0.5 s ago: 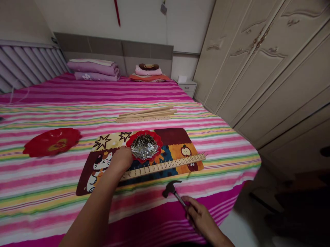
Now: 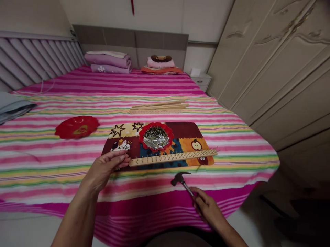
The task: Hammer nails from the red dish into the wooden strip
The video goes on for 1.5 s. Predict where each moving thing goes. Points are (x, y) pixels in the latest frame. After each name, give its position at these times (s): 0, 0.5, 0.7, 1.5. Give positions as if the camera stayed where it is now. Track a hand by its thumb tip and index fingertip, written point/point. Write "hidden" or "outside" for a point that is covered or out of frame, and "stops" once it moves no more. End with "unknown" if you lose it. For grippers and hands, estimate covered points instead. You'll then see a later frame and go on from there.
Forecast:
claw hammer: (187, 187) (186, 187) (186, 187) (169, 185)
left hand: (126, 157)/(126, 152) (128, 161)/(126, 161) (128, 161)/(127, 162) (131, 164)/(132, 164)
right hand: (193, 194)/(188, 188) (193, 195)/(189, 188) (193, 194)/(189, 188) (178, 195)/(171, 186)

